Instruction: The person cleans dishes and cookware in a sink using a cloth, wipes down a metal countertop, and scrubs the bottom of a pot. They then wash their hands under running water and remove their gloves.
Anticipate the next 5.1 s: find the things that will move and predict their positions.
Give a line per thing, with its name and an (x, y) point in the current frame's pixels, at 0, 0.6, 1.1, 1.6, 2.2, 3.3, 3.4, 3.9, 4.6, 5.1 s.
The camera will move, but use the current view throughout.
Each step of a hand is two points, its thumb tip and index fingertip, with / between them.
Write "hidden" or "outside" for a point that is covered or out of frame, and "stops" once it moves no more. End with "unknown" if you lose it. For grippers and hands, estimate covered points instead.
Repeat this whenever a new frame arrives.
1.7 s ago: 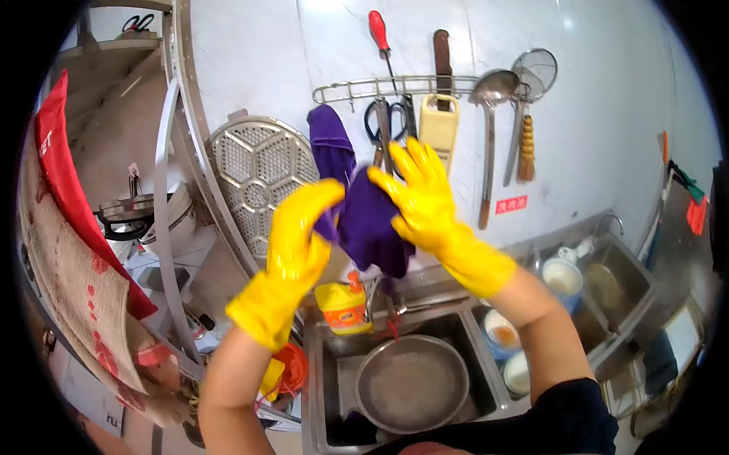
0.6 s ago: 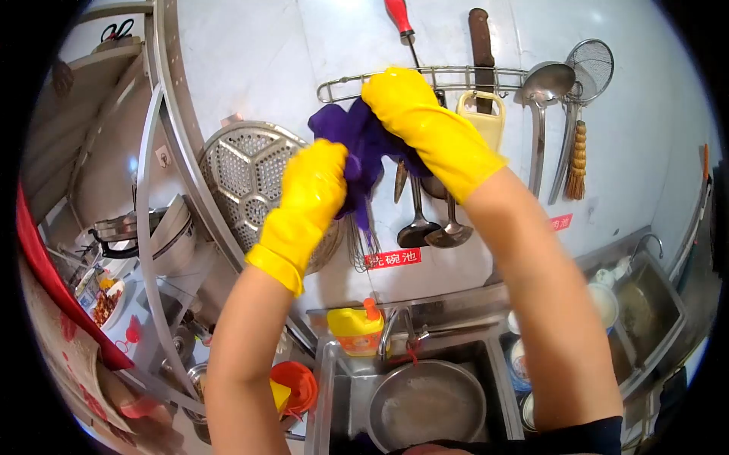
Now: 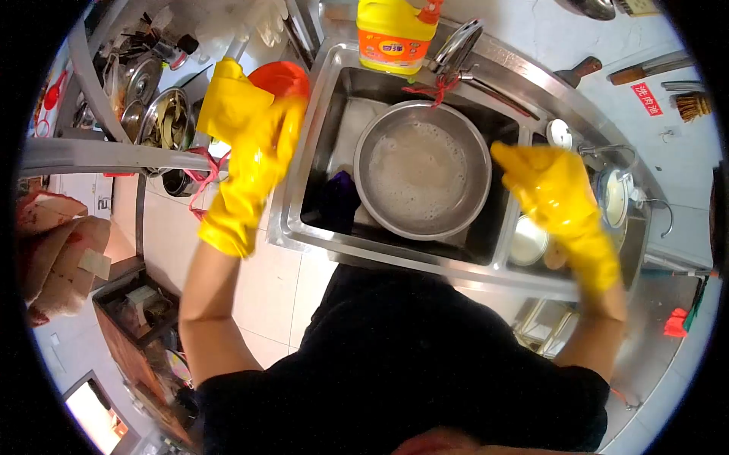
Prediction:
dark purple cloth: (338, 200) (327, 202) (315, 203) (290, 218) (349, 207) stops
round metal basin: (423, 171) (423, 171) (423, 171) (420, 163) (437, 167) (371, 162) (372, 157) (381, 148) (374, 153) (367, 153)
left hand: (299, 118)/(299, 106) (348, 186)/(344, 177) (295, 215)/(287, 198) (275, 237)/(260, 211) (248, 243)/(235, 224) (325, 158)/(329, 153) (331, 145)/(333, 146) (357, 120)/(353, 120) (341, 132)/(343, 134) (336, 119)/(337, 122)
right hand: (516, 183)/(499, 157) (463, 240)/(465, 225) (468, 201)/(480, 193) (472, 196)/(476, 200) (465, 181)/(472, 189) (458, 183)/(452, 166) (479, 122)/(481, 103) (457, 94)/(457, 89) (424, 80)/(412, 80) (425, 162)/(429, 131)

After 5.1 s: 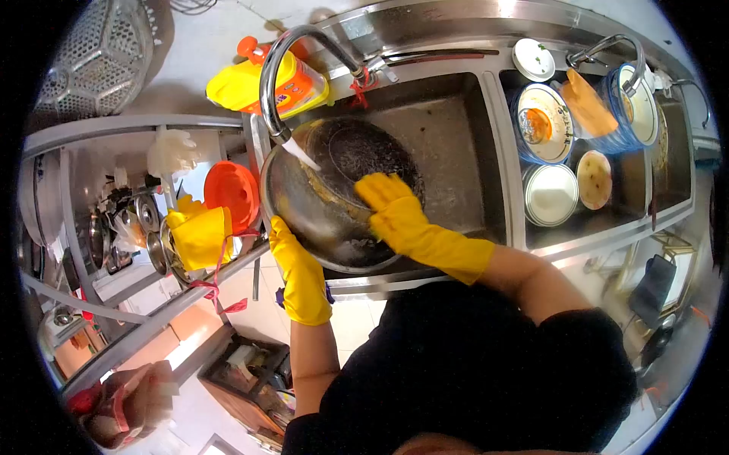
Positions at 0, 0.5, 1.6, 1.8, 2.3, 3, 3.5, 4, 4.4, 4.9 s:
round metal basin: (339, 196) (342, 189) (352, 200) (350, 187) (354, 190) (344, 196) (345, 190) (342, 194) (348, 188) (344, 197)
left hand: (274, 217)/(281, 208) (273, 214)/(282, 200) (278, 198)/(295, 193) (293, 212)/(303, 210) (302, 219)/(313, 215) (286, 207)/(298, 206) (283, 204)/(298, 203) (283, 215)/(289, 209) (287, 209)/(299, 202) (279, 224)/(280, 215)
right hand: (372, 221)/(360, 186) (306, 211)/(287, 187) (343, 260)/(327, 247) (322, 152)/(324, 144) (337, 147)/(333, 131) (331, 230)/(308, 205) (323, 221)/(303, 201) (337, 160)/(328, 139) (310, 216)/(301, 204) (403, 132)/(398, 136)

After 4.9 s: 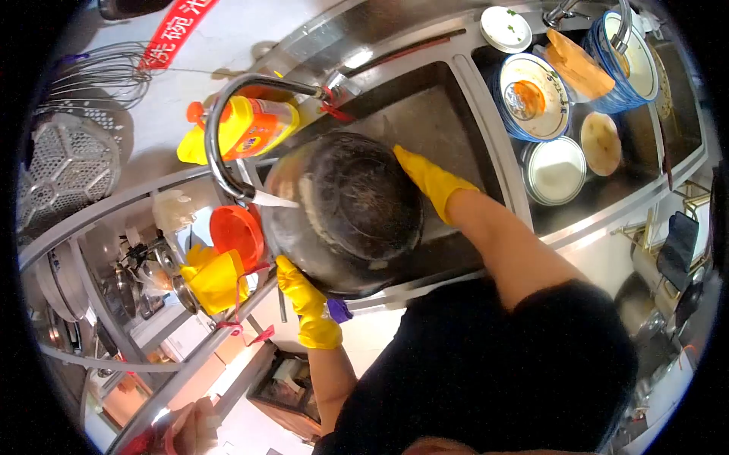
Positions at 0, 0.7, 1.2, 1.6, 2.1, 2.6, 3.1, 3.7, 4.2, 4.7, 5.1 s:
round metal basin: (344, 214) (322, 204) (329, 206) (332, 233) (363, 197) (371, 194) stops
left hand: (280, 261)/(281, 249) (266, 249)/(275, 230) (273, 254)/(282, 240) (290, 274)/(297, 272) (414, 236)/(408, 230) (317, 254)/(319, 246) (145, 160)/(155, 139) (200, 92)/(219, 97) (203, 98)/(217, 100) (242, 218)/(250, 197) (264, 225)/(274, 194)
right hand: (385, 139)/(384, 142) (364, 211)/(351, 189) (296, 173)/(280, 158) (341, 133)/(294, 160) (475, 118)/(436, 114) (418, 146)/(389, 152) (243, 112)/(225, 138) (210, 123)/(203, 132) (211, 152)/(198, 154) (262, 173)/(254, 175) (281, 224)/(273, 210)

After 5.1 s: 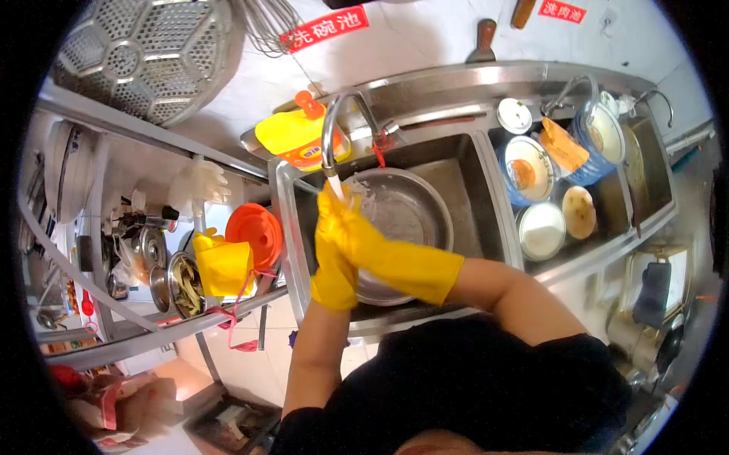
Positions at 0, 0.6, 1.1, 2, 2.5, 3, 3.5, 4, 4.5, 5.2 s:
left hand: (326, 205)/(338, 185) (352, 202)/(348, 191) (347, 191)/(363, 193) (333, 198)/(344, 202) (334, 199)/(357, 191) (326, 215)/(339, 198) (314, 206)/(330, 195) (342, 197)/(363, 198) (329, 200)/(347, 184) (320, 203)/(342, 206)
right hand: (336, 212)/(329, 202) (324, 211)/(320, 204) (335, 220)/(335, 208) (341, 228)/(335, 223) (344, 189)/(334, 185) (340, 186)/(337, 182) (323, 225)/(323, 212) (325, 208)/(328, 203) (314, 187)/(311, 186) (327, 186)/(313, 208)

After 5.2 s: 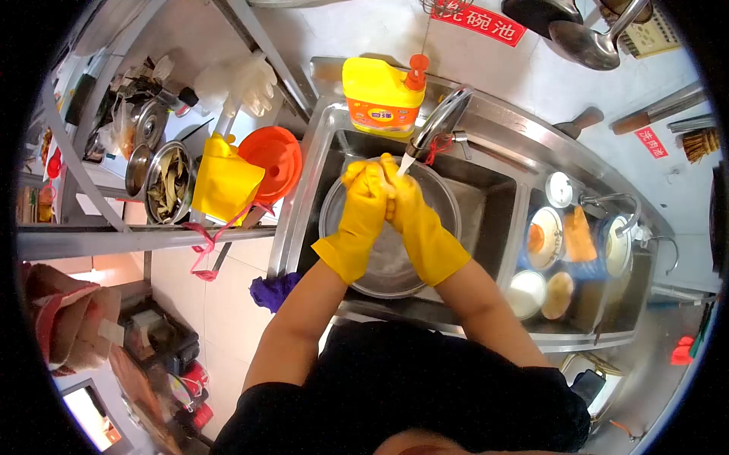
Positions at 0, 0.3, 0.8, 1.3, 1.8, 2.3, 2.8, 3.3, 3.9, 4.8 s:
yellow rubber gloves: hidden hidden hidden hidden hidden hidden hidden hidden (366, 293) (422, 254)
left hand: (373, 173)/(391, 188) (328, 187)/(355, 182) (334, 195)/(360, 181) (398, 160)/(425, 160) (344, 177)/(374, 157) (302, 210)/(332, 185) (268, 239)/(306, 206) (354, 227)/(377, 216) (388, 266)/(414, 252) (360, 270)/(382, 261)
right hand: (387, 160)/(359, 173) (408, 136)/(368, 129) (400, 138)/(342, 141) (465, 177)/(442, 181) (472, 118)/(451, 133) (442, 167)/(371, 170) (442, 184)/(364, 177) (367, 225)/(365, 226) (393, 241)/(393, 236) (473, 213)/(469, 209)

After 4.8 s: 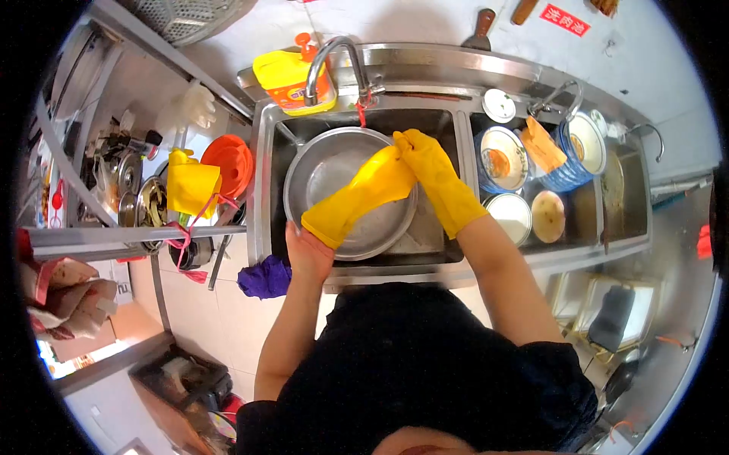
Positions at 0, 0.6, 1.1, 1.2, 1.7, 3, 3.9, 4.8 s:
yellow rubber gloves: (364, 193) (372, 226) (382, 238) (377, 234) (354, 214) (573, 342) (611, 407) (698, 327)
left hand: (305, 217)/(323, 206) (316, 186)/(317, 187) (315, 187)/(316, 196) (304, 184)/(308, 192) (280, 178)/(290, 178) (569, 344)/(573, 334) (612, 401)/(614, 397) unknown
right hand: (395, 140)/(396, 141) (335, 185)/(312, 196) (335, 205)/(317, 204) (345, 207)/(326, 208) (409, 202)/(400, 200) (567, 345)/(567, 334) (615, 411)/(617, 410) (614, 428)/(617, 426)

